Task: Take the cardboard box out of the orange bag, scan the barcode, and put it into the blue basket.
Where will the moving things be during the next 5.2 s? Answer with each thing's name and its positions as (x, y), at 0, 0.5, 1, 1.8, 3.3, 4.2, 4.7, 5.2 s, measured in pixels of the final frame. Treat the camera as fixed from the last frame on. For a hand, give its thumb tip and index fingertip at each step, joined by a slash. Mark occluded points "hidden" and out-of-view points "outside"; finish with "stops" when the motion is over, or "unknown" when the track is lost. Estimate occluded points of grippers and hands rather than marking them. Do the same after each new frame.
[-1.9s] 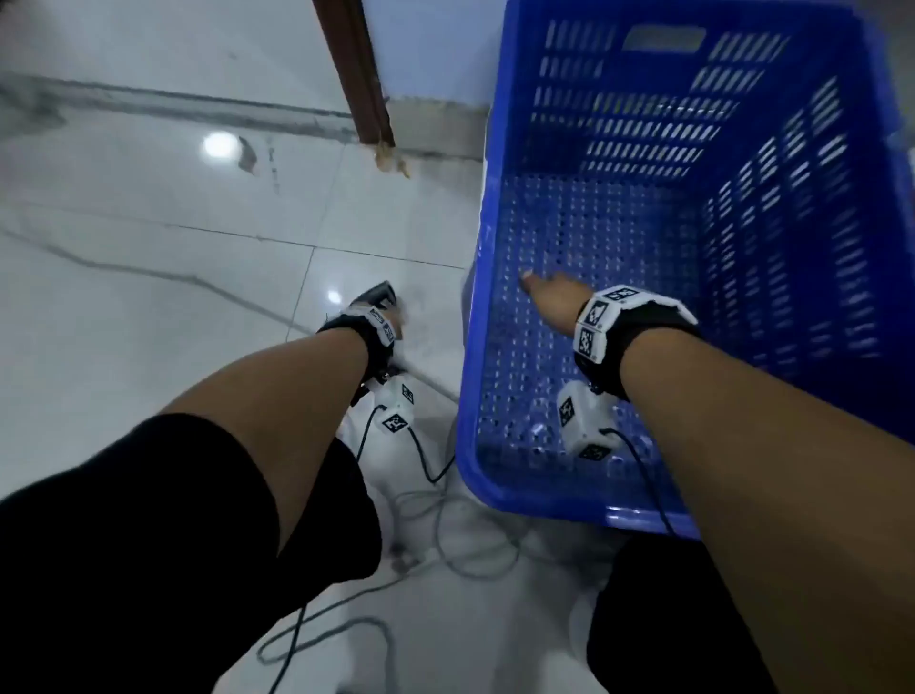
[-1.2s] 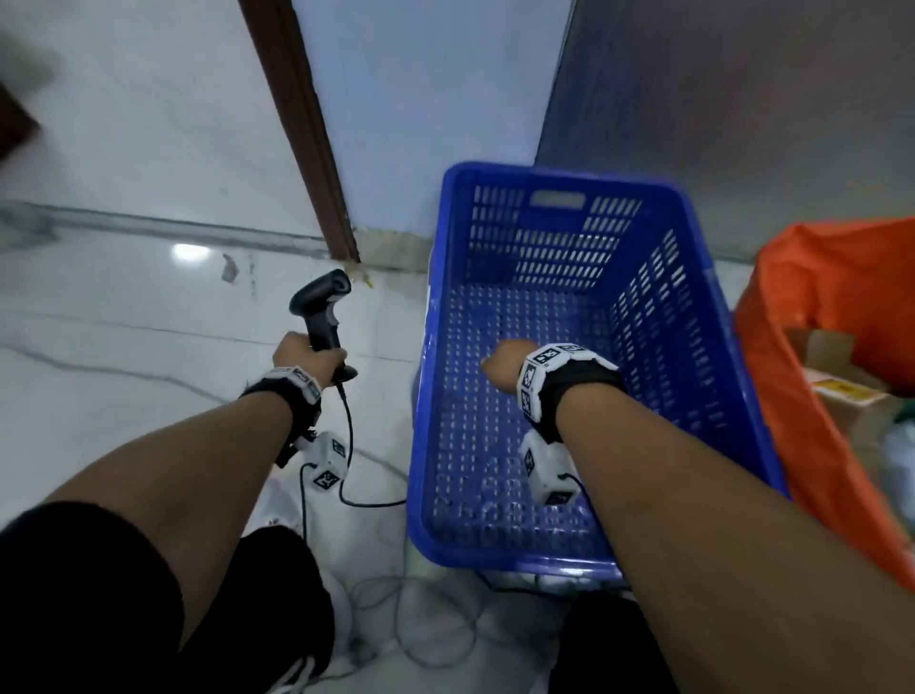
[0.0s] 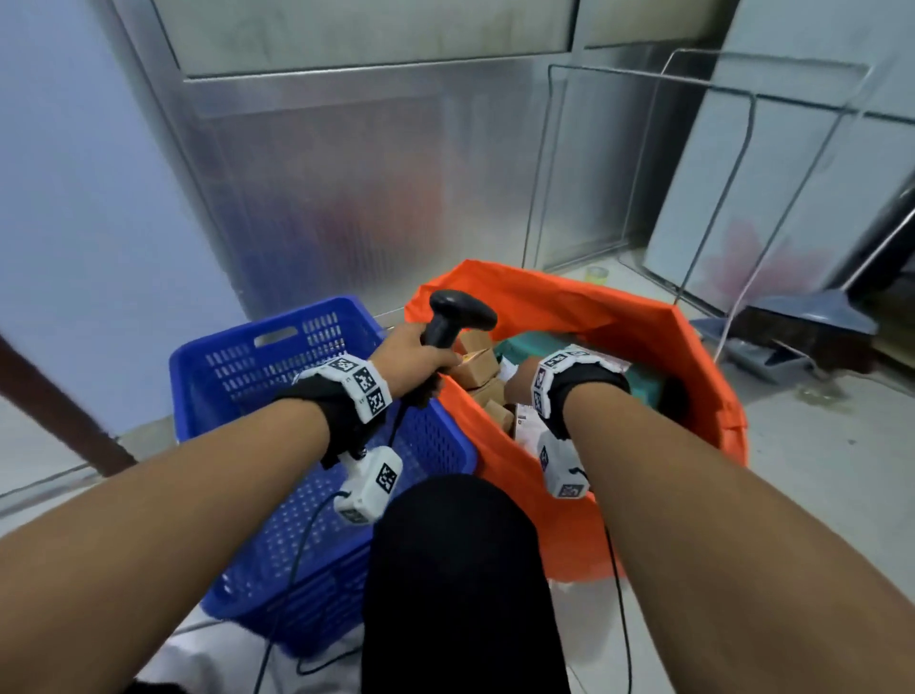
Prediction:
black barcode scanner: (449, 323) (496, 356) (436, 317) (203, 363) (255, 362) (260, 367) (253, 426) (270, 445)
small labeled cardboard box: hidden (535, 435) (508, 373) (298, 356) (357, 371) (334, 418) (308, 485) (288, 553)
left hand: (456, 359)/(443, 355) (500, 384)/(497, 378) (448, 339)/(434, 344) (233, 361)/(232, 375) (277, 365)/(277, 381) (279, 379)/(281, 390) (271, 444)/(253, 451) (280, 458)/(260, 471)
right hand: (502, 405)/(511, 387) (538, 441)/(553, 404) (509, 345)/(527, 342) (303, 322)/(318, 324) (353, 336)/(363, 331) (326, 381)/(335, 375) (307, 449)/(318, 455) (286, 517)/(305, 509)

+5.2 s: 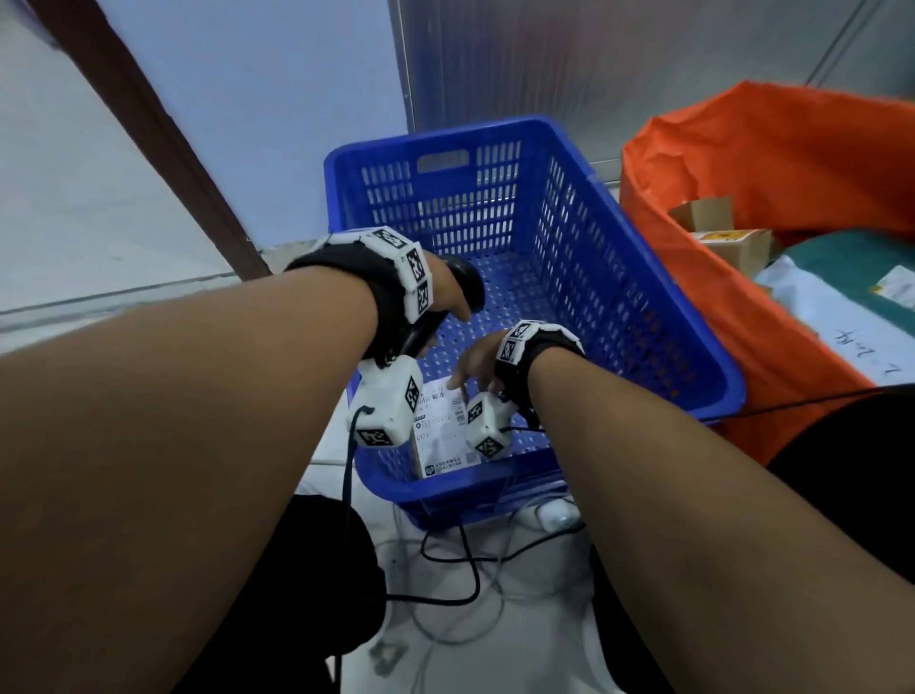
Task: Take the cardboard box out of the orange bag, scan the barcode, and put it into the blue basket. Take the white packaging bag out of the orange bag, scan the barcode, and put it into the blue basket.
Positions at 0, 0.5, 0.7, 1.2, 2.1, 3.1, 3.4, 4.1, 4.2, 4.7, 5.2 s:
black barcode scanner: (457, 291) (592, 191) (790, 117) outside outside (405, 83) (416, 59) (476, 124) (471, 117) (428, 90) (463, 128)
small labeled cardboard box: (442, 426) (467, 429) stops
long white packaging bag: (846, 329) (846, 329) (846, 329) (865, 381) outside (494, 154) (503, 117) (558, 108) (541, 141) (536, 111) (602, 85)
left hand: (470, 311)/(440, 322) (615, 220)/(582, 232) (839, 160)/(768, 175) outside outside (462, 112)/(454, 127) (488, 99)/(476, 117) (526, 159)/(514, 163) (521, 160)/(503, 163) (481, 139)/(470, 130) (514, 146)/(513, 158)
right hand: (450, 386)/(466, 382) (619, 232)/(625, 231) (881, 143)/(896, 149) outside outside (541, 49)/(523, 54) (492, 98)/(495, 134) (556, 146)/(555, 117) (543, 161)/(535, 125) (539, 156)/(538, 135) (616, 129)/(613, 132)

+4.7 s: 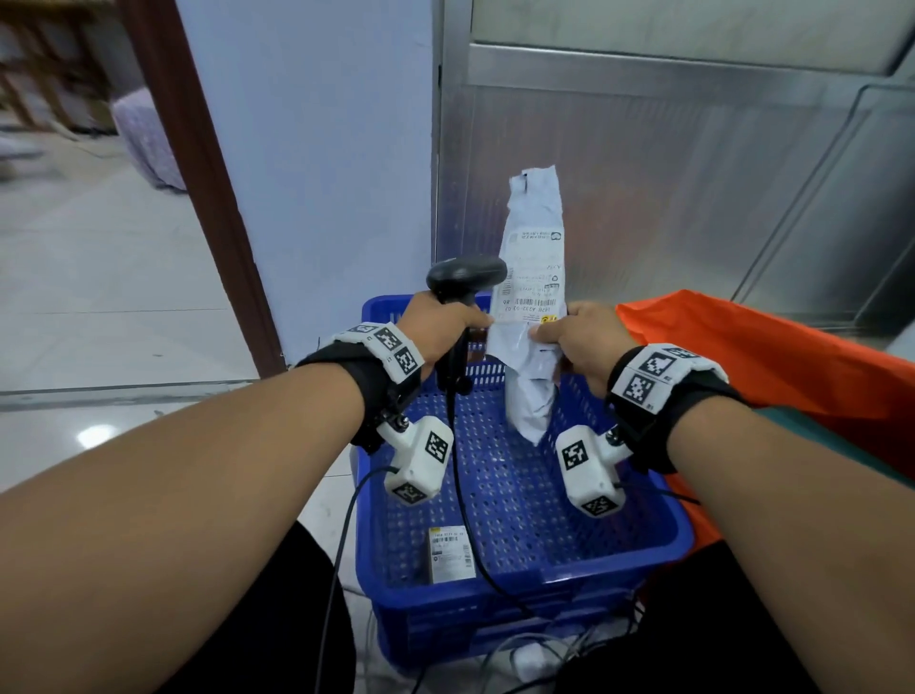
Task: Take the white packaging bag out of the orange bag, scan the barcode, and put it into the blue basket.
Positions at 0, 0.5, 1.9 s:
black barcode scanner: (459, 293) (479, 320) (491, 334)
long white packaging bag: (529, 301) (575, 289) (618, 311)
left hand: (490, 325)/(483, 319) (511, 335)/(510, 342) (522, 353)/(521, 361)
right hand: (529, 339)/(528, 326) (581, 328)/(580, 328) (627, 355)/(626, 356)

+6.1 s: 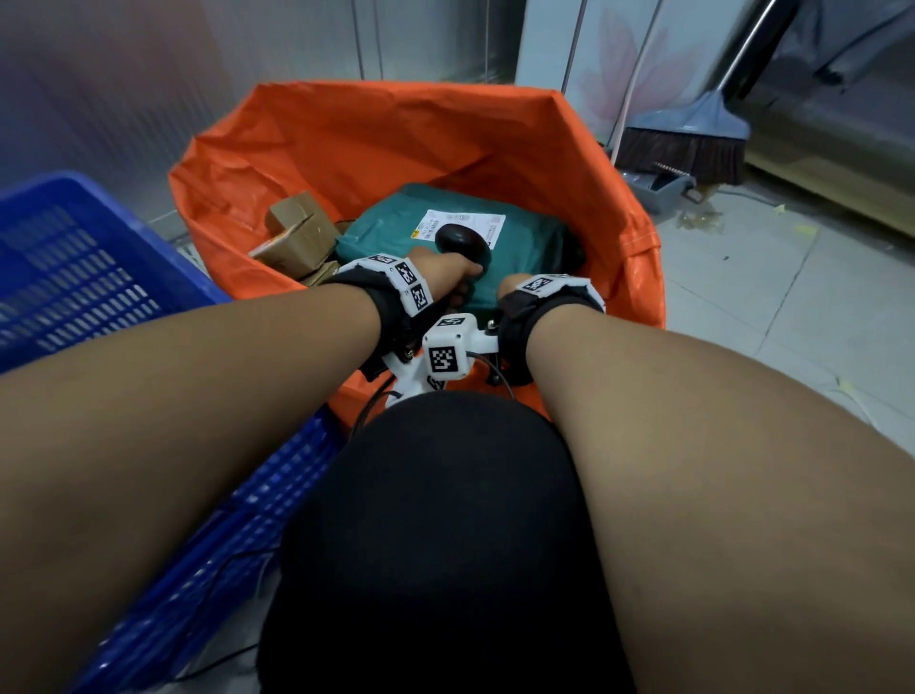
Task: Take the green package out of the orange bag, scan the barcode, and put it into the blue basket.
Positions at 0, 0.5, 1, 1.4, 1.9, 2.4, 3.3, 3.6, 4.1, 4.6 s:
black barcode scanner: (462, 248) (299, 146) outside outside outside outside outside outside outside outside
green package with white label: (455, 240) (431, 225) (15, 96) outside outside outside outside outside outside outside
left hand: (476, 275)/(467, 284) (362, 147)/(333, 199) outside outside outside outside outside outside outside outside
right hand: (499, 295)/(501, 299) (400, 176)/(422, 179) outside outside outside outside outside outside outside outside

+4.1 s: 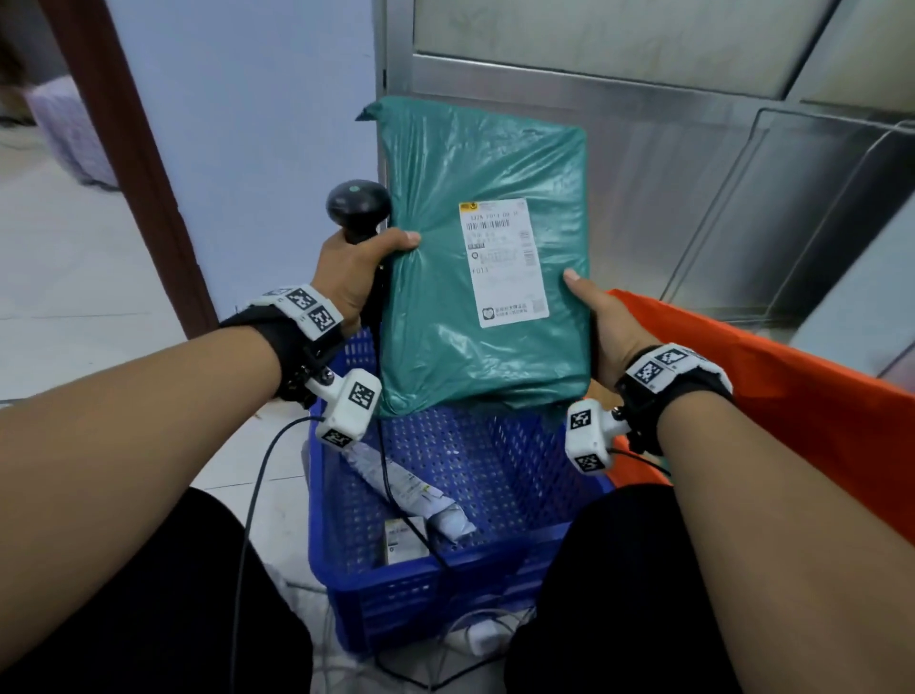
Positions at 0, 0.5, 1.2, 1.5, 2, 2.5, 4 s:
black barcode scanner: (360, 222) (359, 228) (373, 233) (394, 251) (415, 276) stops
green package with white label: (483, 260) (486, 270) (505, 263) (506, 268) (515, 268) (519, 271) (520, 287)
left hand: (419, 245)/(410, 238) (412, 246)/(408, 245) (411, 232)/(403, 254) (431, 244)/(416, 270) (445, 250)/(434, 283) stops
right hand: (556, 277)/(533, 299) (544, 294)/(528, 307) (533, 289)/(527, 299) (537, 296)/(556, 288) (537, 289)/(577, 274) (545, 293)/(588, 278) (545, 302)/(587, 284)

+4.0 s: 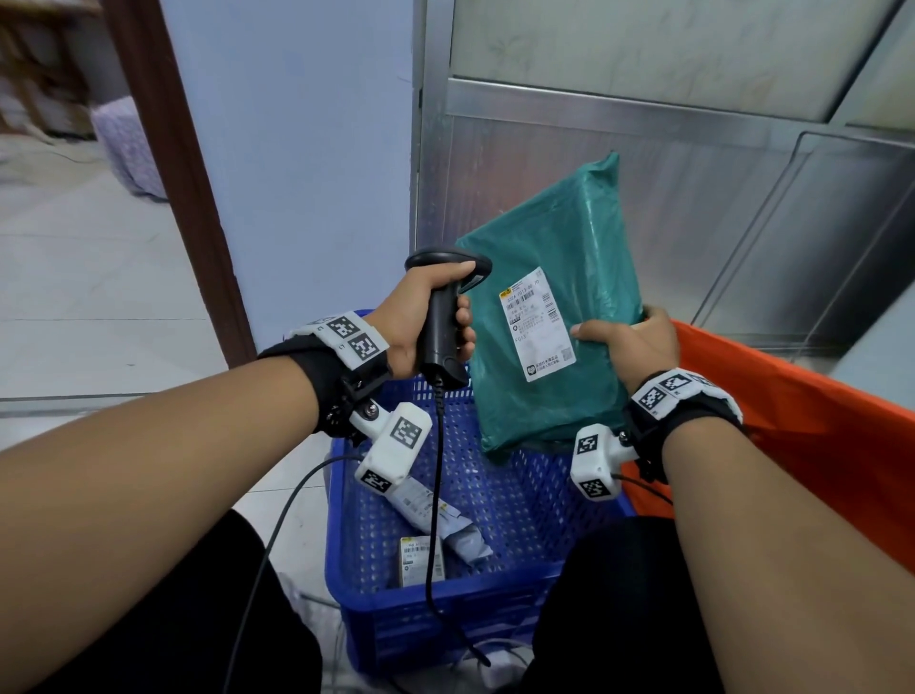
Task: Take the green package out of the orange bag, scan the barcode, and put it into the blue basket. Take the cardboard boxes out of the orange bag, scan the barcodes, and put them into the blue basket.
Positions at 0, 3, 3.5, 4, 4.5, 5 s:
black barcode scanner: (443, 301) (690, 438) (694, 402) (707, 394) (504, 247) (392, 267)
green package with white label: (550, 312) (495, 503) stops
brown labeled cardboard box: hidden (722, 571) (724, 544) (726, 517) (591, 230) (447, 255)
left hand: (474, 272)/(460, 306) (718, 429)/(705, 461) (738, 390)/(715, 424) (742, 381)/(724, 412) (543, 216)/(531, 251) (427, 237)/(437, 259)
right hand: (574, 326)/(619, 309) (728, 593)/(741, 596) unknown

